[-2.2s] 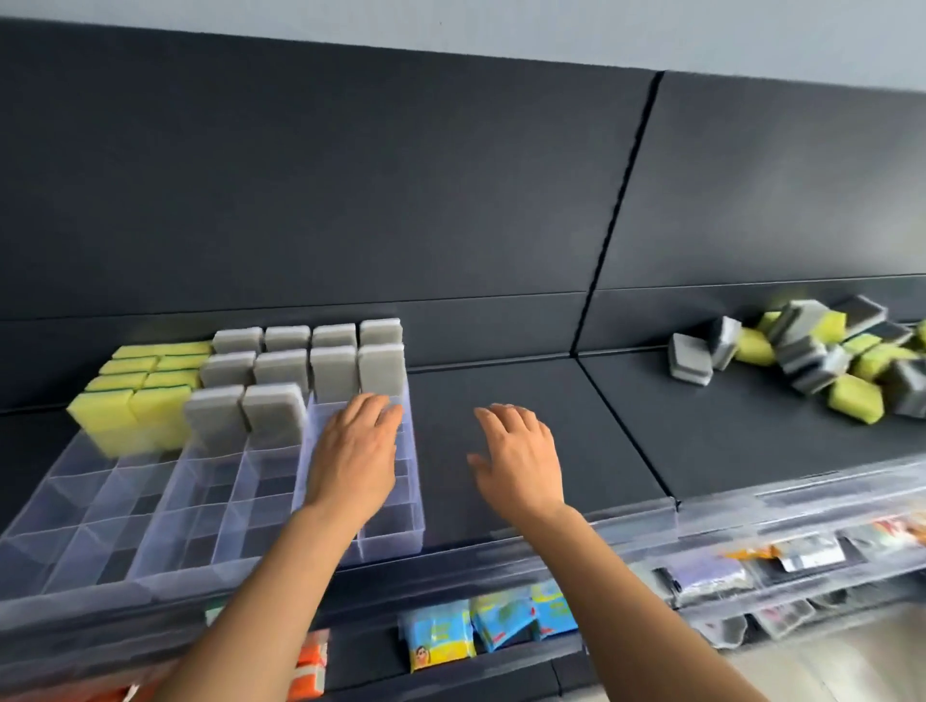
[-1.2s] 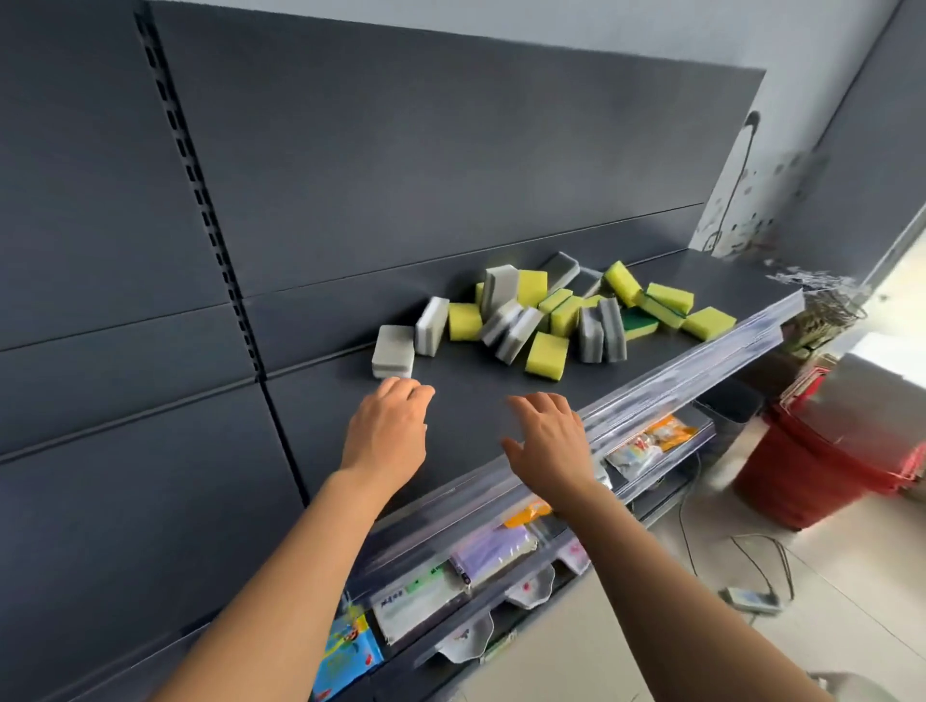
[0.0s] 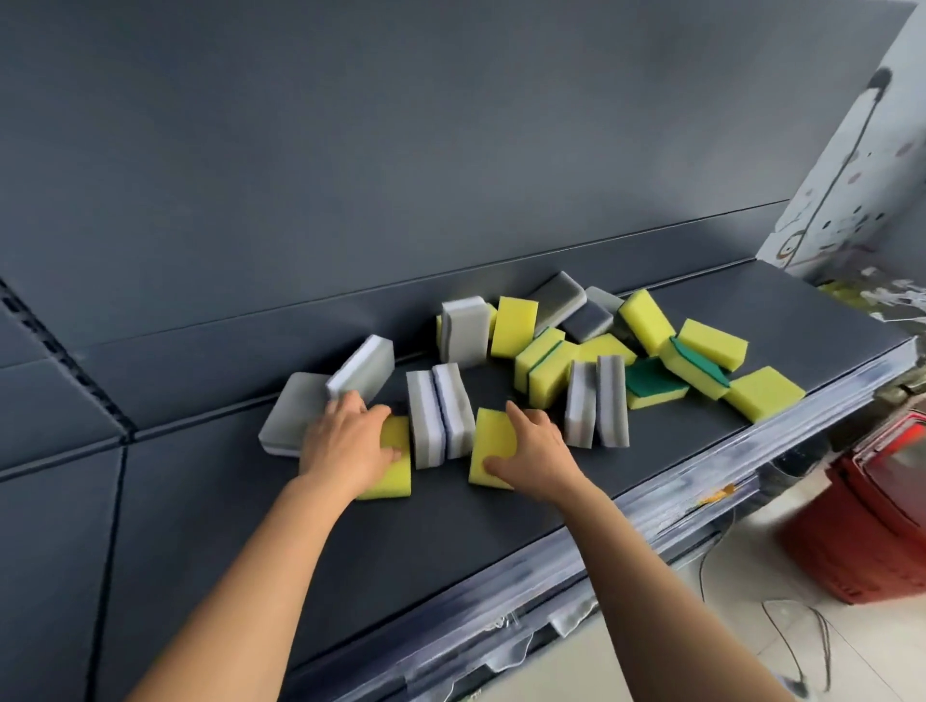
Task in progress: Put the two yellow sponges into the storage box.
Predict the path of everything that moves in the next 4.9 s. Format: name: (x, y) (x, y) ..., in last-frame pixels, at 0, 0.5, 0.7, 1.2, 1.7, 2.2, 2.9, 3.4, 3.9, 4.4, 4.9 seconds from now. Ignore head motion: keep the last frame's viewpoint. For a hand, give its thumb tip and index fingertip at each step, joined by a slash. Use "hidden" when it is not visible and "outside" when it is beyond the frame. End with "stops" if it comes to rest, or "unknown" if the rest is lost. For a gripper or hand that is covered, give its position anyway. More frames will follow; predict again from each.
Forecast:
yellow sponge: (385, 459) (379, 496) (356, 510) (234, 588) outside hidden hidden hidden hidden outside outside
yellow sponge: (495, 447) (492, 468) (505, 442) (358, 471) outside outside hidden outside outside outside outside
left hand: (397, 443)/(385, 405) (385, 475)/(362, 447) (340, 485)/(339, 455) (195, 577)/(195, 536) outside unknown
right hand: (484, 460)/(508, 396) (484, 456)/(505, 424) (516, 415)/(520, 393) (358, 450)/(356, 414) outside unknown

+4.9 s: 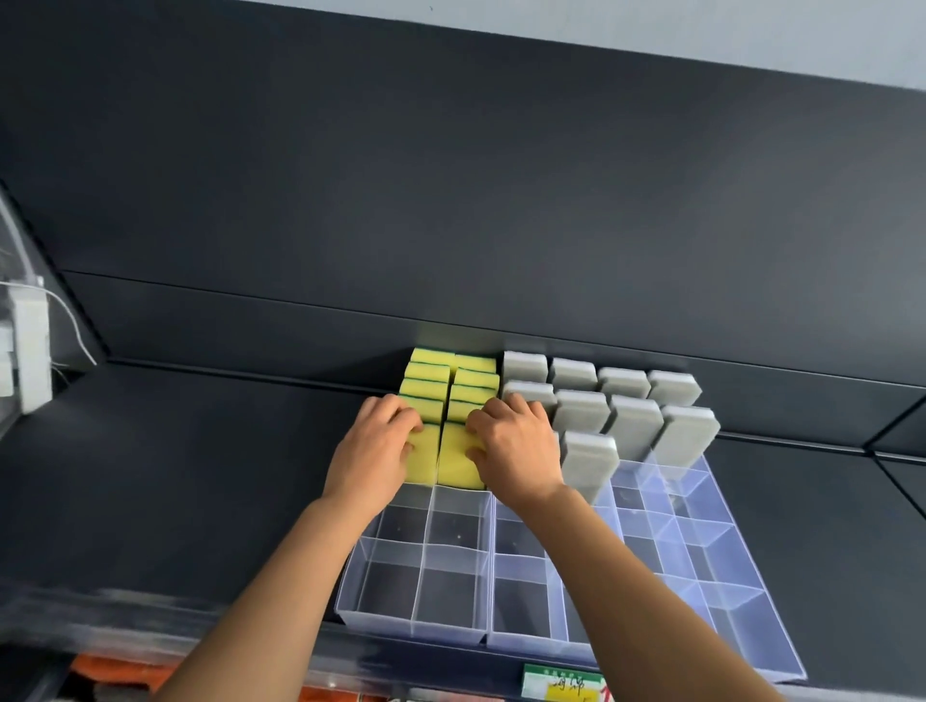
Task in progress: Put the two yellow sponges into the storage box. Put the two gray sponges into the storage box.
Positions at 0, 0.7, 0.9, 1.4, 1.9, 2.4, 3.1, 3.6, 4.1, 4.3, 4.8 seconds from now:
gray sponge: outside outside outside outside outside outside outside outside outside outside (856, 680)
left hand: (406, 451)/(417, 434) (520, 494)/(535, 441) (624, 537)/(644, 480) outside outside outside outside outside outside outside (869, 652)/(894, 627)
right hand: (479, 471)/(479, 445) (594, 523)/(614, 461) (700, 582)/(725, 515) outside outside outside outside outside outside outside outside

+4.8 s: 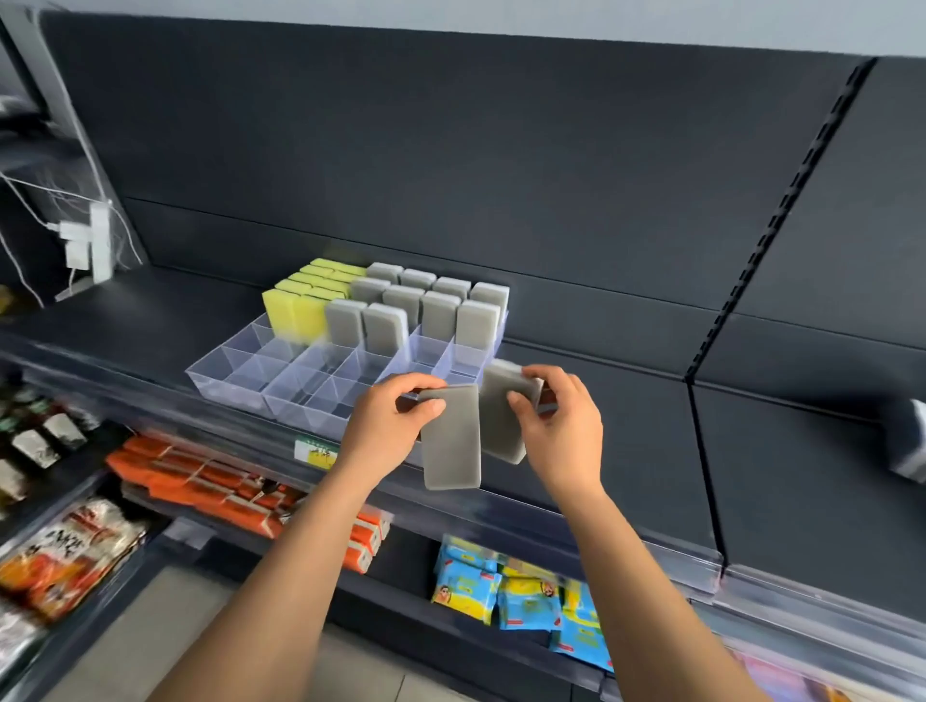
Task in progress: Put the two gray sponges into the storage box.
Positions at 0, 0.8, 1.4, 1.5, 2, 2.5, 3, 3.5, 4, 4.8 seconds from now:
gray sponge: (451, 437) (421, 324) (427, 329) (428, 331) (433, 339) (432, 345) (418, 335) stops
gray sponge: (508, 411) (467, 329) (459, 341) (458, 347) (457, 350) (457, 349) (466, 347) stops
left hand: (437, 402)/(446, 383) (406, 303)/(416, 290) (410, 311)/(421, 297) (412, 311)/(422, 300) (410, 328)/(419, 318) (399, 347)/(414, 338) (454, 362)/(467, 337) (620, 452)/(642, 424) (843, 521)/(874, 497) outside
right hand: (515, 393)/(521, 375) (481, 322)/(481, 309) (483, 344)/(469, 325) (483, 349)/(469, 334) (477, 353)/(472, 337) (476, 362)/(469, 330) (515, 400)/(534, 360) (720, 478)/(743, 435) outside outside

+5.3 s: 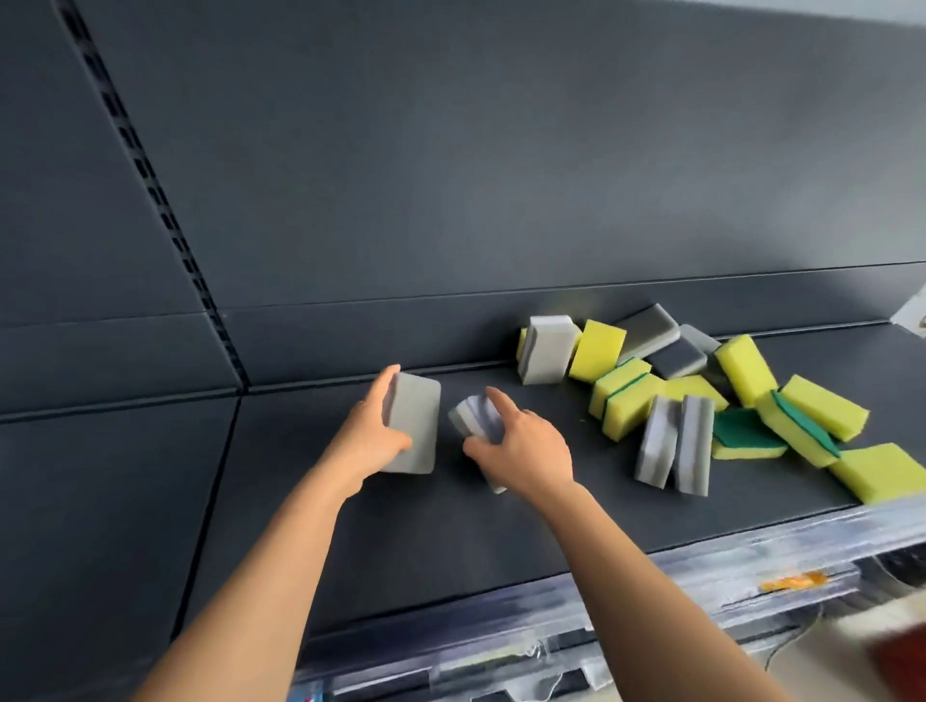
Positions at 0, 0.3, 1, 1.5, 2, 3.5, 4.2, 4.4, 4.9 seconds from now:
gray sponge: (411, 423) (401, 489) (37, 698) outside outside outside outside outside outside
gray sponge: (482, 431) (448, 471) (126, 634) outside outside outside outside stops
left hand: (404, 440)/(399, 365) (392, 487)/(372, 450) outside outside outside outside outside outside outside
right hand: (470, 435)/(487, 386) (447, 469)/(430, 417) (115, 605)/(101, 562) outside outside outside outside outside outside

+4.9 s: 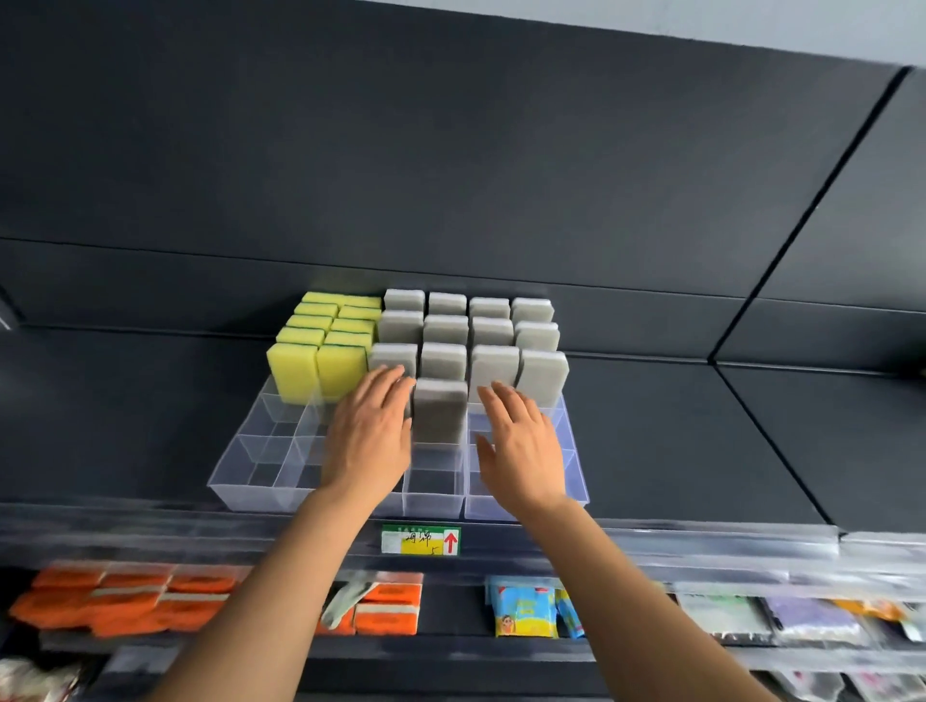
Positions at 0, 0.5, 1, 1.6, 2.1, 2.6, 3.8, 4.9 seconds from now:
gray sponge: hidden outside outside outside outside outside outside (622, 496)
gray sponge: hidden outside outside outside outside outside outside (696, 465)
left hand: (401, 425)/(406, 379) (571, 468)/(586, 425) (811, 523)/(831, 483) outside outside outside outside (615, 477)/(607, 443)
right hand: (482, 442)/(483, 393) (659, 490)/(671, 443) (924, 540)/outside outside outside outside outside (690, 435)/(692, 405)

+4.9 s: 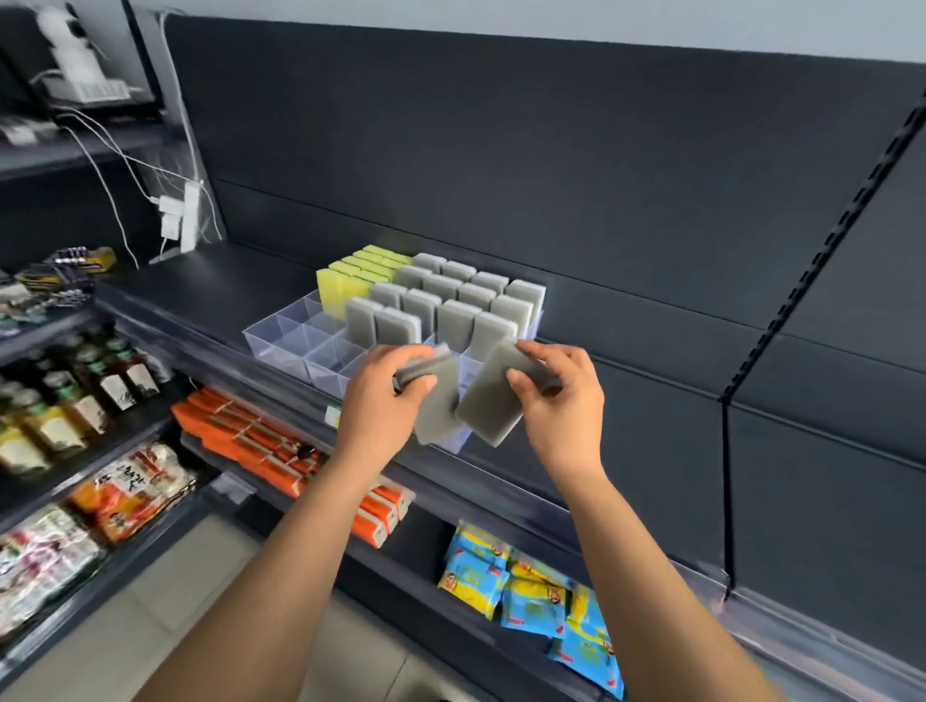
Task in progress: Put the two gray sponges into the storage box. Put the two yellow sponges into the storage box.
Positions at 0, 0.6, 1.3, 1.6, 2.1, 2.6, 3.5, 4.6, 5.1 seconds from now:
gray sponge: (433, 394) (420, 317) (431, 326) (431, 329) (435, 346) (415, 330) hidden hidden hidden
gray sponge: (502, 392) (475, 347) (468, 360) (466, 360) (462, 358) (467, 357) hidden hidden hidden
left hand: (430, 376)/(434, 349) (417, 302)/(422, 280) (428, 314)/(442, 302) (427, 316)/(444, 305) (424, 349)/(440, 338) (445, 362)/(462, 336) (771, 564)/(812, 538) outside outside
right hand: (513, 372)/(515, 343) (490, 344)/(479, 320) (484, 366)/(477, 336) (486, 365)/(479, 336) (483, 367)/(477, 338) (495, 394)/(513, 354) (895, 632)/outside outside outside

